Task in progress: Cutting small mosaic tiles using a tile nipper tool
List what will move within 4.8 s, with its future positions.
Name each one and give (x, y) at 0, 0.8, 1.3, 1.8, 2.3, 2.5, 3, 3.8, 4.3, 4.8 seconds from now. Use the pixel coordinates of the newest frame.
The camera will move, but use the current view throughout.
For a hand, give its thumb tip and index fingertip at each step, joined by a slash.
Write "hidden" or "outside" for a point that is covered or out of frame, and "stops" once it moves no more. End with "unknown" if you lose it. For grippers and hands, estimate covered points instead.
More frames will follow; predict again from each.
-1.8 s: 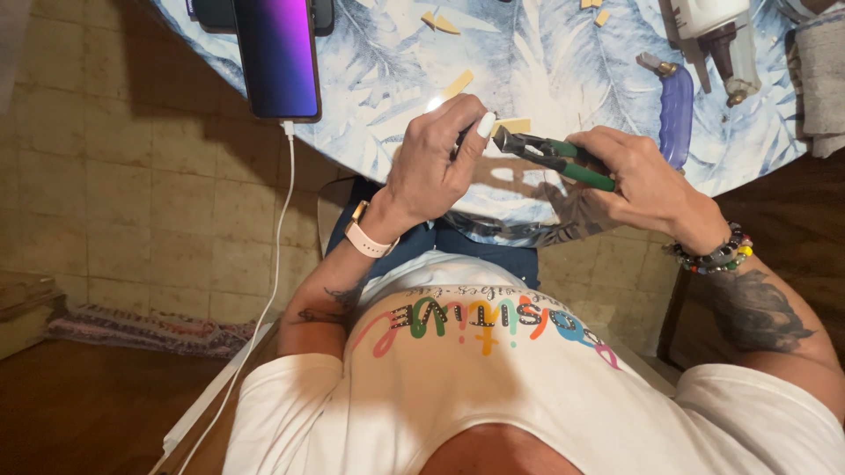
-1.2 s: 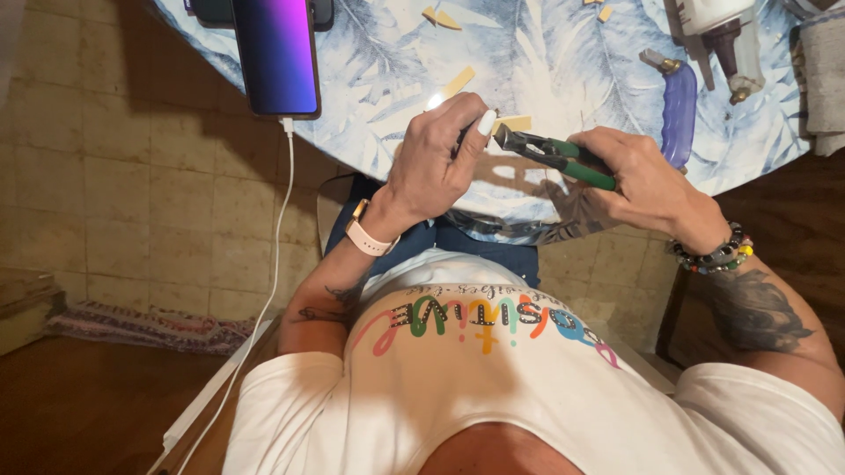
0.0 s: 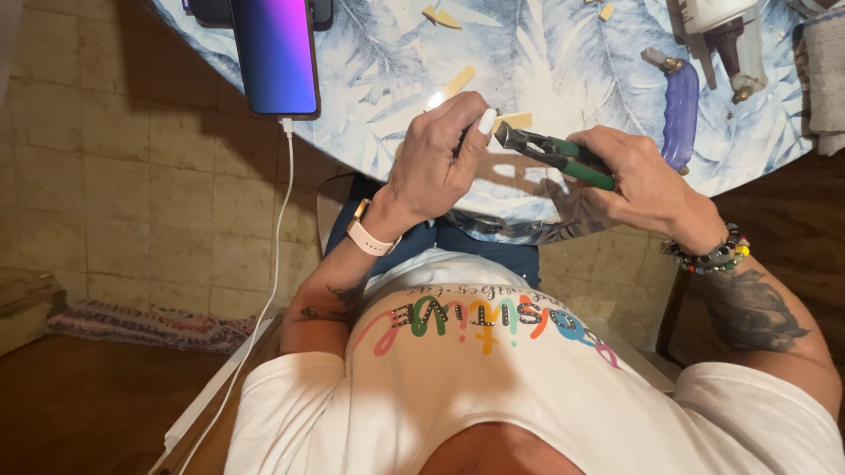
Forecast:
green-handled tile nippers: (544, 150) (543, 147) (543, 146) (549, 157) (551, 166) (551, 168) (553, 170) (556, 170) (546, 141) (542, 147)
small yellow rectangular tile: (516, 121) (515, 118) (517, 107) (532, 82) stops
tiny yellow tile piece: hidden hidden hidden (510, 125) (518, 143) (521, 148) (528, 150) (524, 152) (506, 127) (491, 115)
left hand: (486, 127)/(479, 134) (483, 118)/(479, 134) (484, 113)/(481, 128) (493, 117)/(493, 143) (504, 139)/(496, 160) (505, 148)/(498, 167) (513, 148)/(506, 167) (509, 147)/(503, 169) (496, 121)/(486, 142) (471, 107)/(480, 127)
right hand: (590, 178)/(568, 151) (597, 179)/(574, 163) (598, 180)/(580, 163) (580, 198)/(566, 149) (575, 202)/(570, 157) (576, 206)/(570, 165) (579, 209)/(573, 169) (582, 204)/(568, 172) (569, 183)/(600, 123) (557, 172)/(580, 127)

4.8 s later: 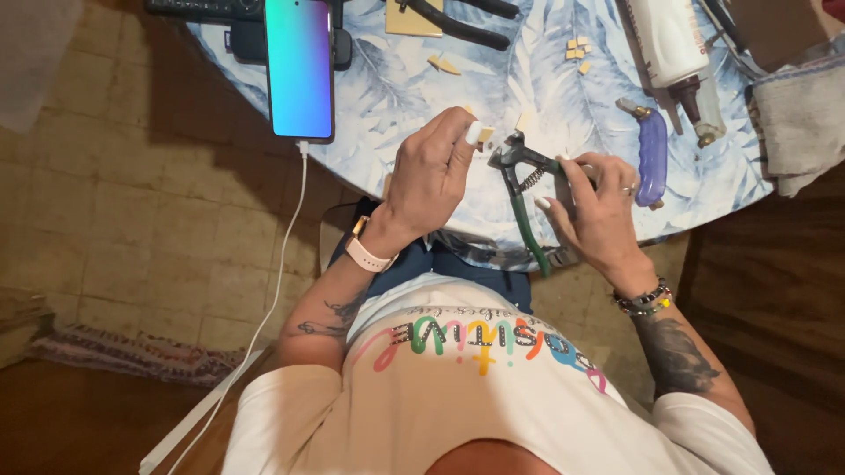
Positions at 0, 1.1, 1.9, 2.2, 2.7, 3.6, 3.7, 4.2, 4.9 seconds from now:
tiny yellow tile piece: (485, 135) outside outside outside outside outside outside outside hidden
left hand: (468, 126)/(475, 146) (449, 7)/(445, 4) outside outside outside outside outside outside outside
right hand: (543, 197)/(562, 158) outside outside outside outside outside outside outside outside

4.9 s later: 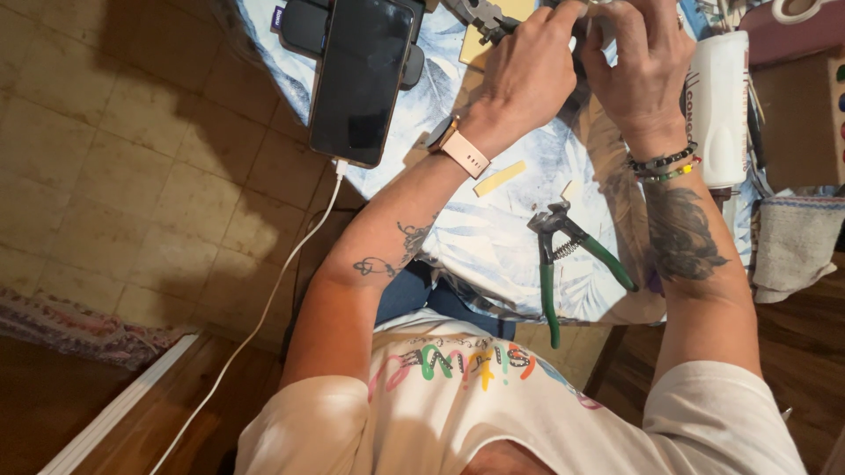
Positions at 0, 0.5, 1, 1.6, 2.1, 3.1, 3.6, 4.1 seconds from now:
left hand: (556, 44)/(579, 20) (557, 43)/(582, 12) (559, 43)/(583, 14) (561, 46)/(580, 22) (567, 41)/(587, 14) (559, 40)/(577, 8) (548, 25)/(548, 12) outside/(498, 12)
right hand: (612, 17)/(603, 10) (610, 22)/(607, 5) (615, 20)/(605, 14) (612, 25)/(610, 19) (609, 21)/(607, 21) (610, 22)/(607, 5) (603, 18)/(606, 3) (582, 31)/(564, 6)

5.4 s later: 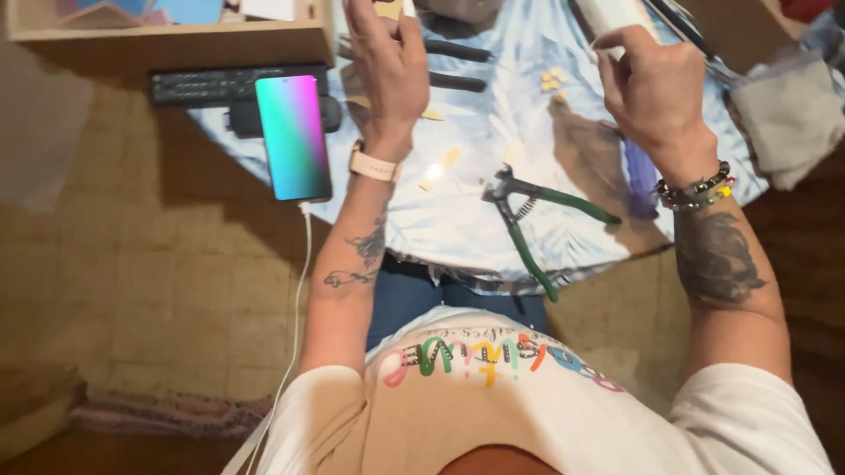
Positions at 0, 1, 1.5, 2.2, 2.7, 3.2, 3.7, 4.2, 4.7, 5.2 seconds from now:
green-handled tile nippers: (526, 207) (526, 207) (525, 202) (526, 224) (628, 182) (603, 169) (583, 155) (593, 151) (564, 163) (582, 168)
long yellow tile strip: (440, 168) (440, 168) (440, 165) (448, 173) (437, 176) (426, 180) hidden hidden hidden hidden
small yellow rectangular tile: (511, 152) (511, 152) (511, 152) (511, 152) (511, 152) (502, 154) (489, 158) (482, 154) (481, 154) (489, 159)
left hand: (401, 14)/outside (450, 183)/(439, 157) (438, 177)/(435, 163) (437, 175)/(440, 169) (510, 164)/(481, 139) (494, 138)/(502, 130) (469, 155)/(479, 158) (463, 155)/(468, 164) (463, 156)/(468, 165) (469, 160)/(475, 163)
right hand: (597, 53)/(595, 46) (520, 269)/(563, 185) (523, 270)/(568, 188) (545, 266)/(573, 210) (583, 219)/(590, 191) (569, 208)/(577, 177) (556, 196)/(546, 182) (565, 194)/(560, 173) (551, 202)/(540, 191) (556, 206)/(549, 187)

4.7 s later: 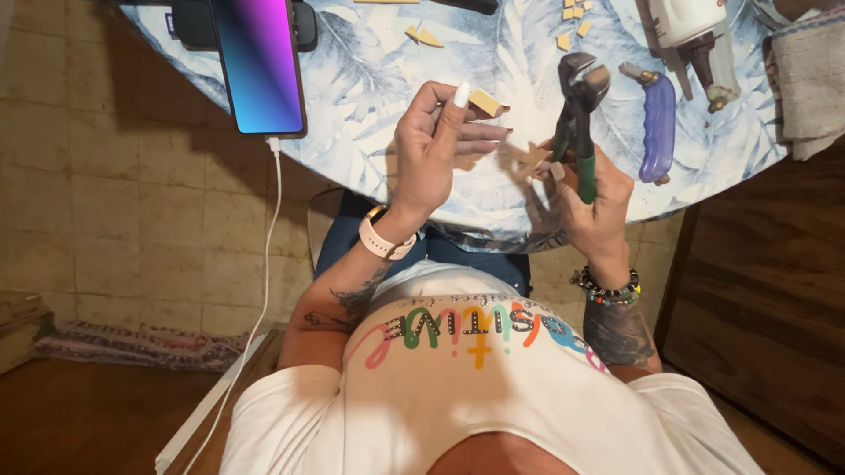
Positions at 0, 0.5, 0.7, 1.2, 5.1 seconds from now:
green-handled tile nippers: (577, 119) (597, 126) (576, 127) (521, 141) (529, 143)
small yellow rectangular tile: (485, 102) (493, 108) (476, 103) (455, 99) hidden
left hand: (463, 103)/(469, 115) (471, 109)/(477, 112) (453, 104)/(460, 107) (426, 94)/(437, 96) (408, 121)/(409, 107)
right hand: (558, 166)/(547, 152) (563, 171)/(557, 147) (547, 178)/(585, 117) (509, 183)/(552, 125) outside

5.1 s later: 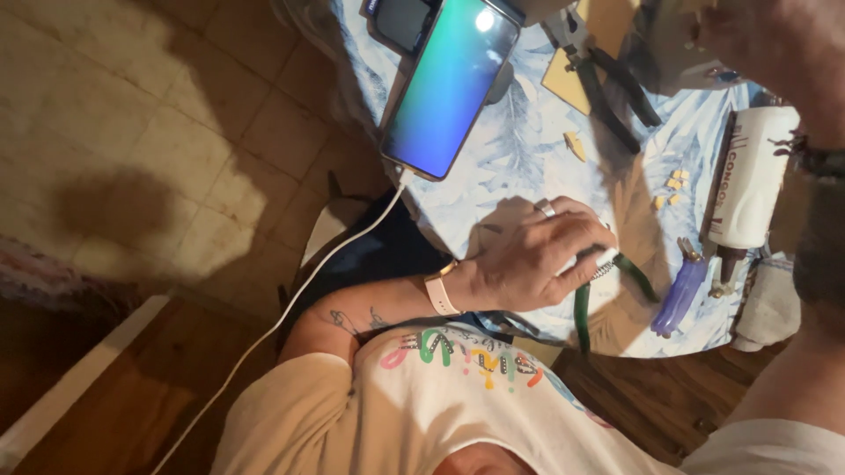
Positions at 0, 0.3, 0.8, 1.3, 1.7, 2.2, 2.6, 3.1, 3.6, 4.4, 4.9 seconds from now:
green-handled tile nippers: (601, 268) (601, 268) (601, 268) (610, 273) (699, 291) (734, 299) (699, 268) (656, 253) (664, 297) (661, 287) (645, 255)
small yellow rectangular tile: hidden (689, 136) (661, 272) (661, 272) (661, 272) (661, 272) (661, 272) (661, 272) (661, 272) (661, 272) hidden
left hand: (599, 252)/(609, 243) (619, 231)/(622, 205) (712, 310)/(671, 298) (666, 291)/(639, 297) (699, 322)/(654, 312) (689, 307)/(646, 294) (707, 310)/(669, 294) (692, 303)/(658, 298) (689, 301)/(657, 294) (680, 291)/(644, 286) (672, 297)/(652, 286)
right hand: (699, 12)/(725, 11) (712, 136)/(728, 133) (681, 307)/(723, 295) (606, 319)/(619, 327) (689, 359)/(709, 367) (684, 340)/(689, 298) (711, 316)/(722, 283) (711, 316)/(711, 265) (666, 328)/(739, 330) (688, 331)/(688, 312) (702, 305)/(702, 259)

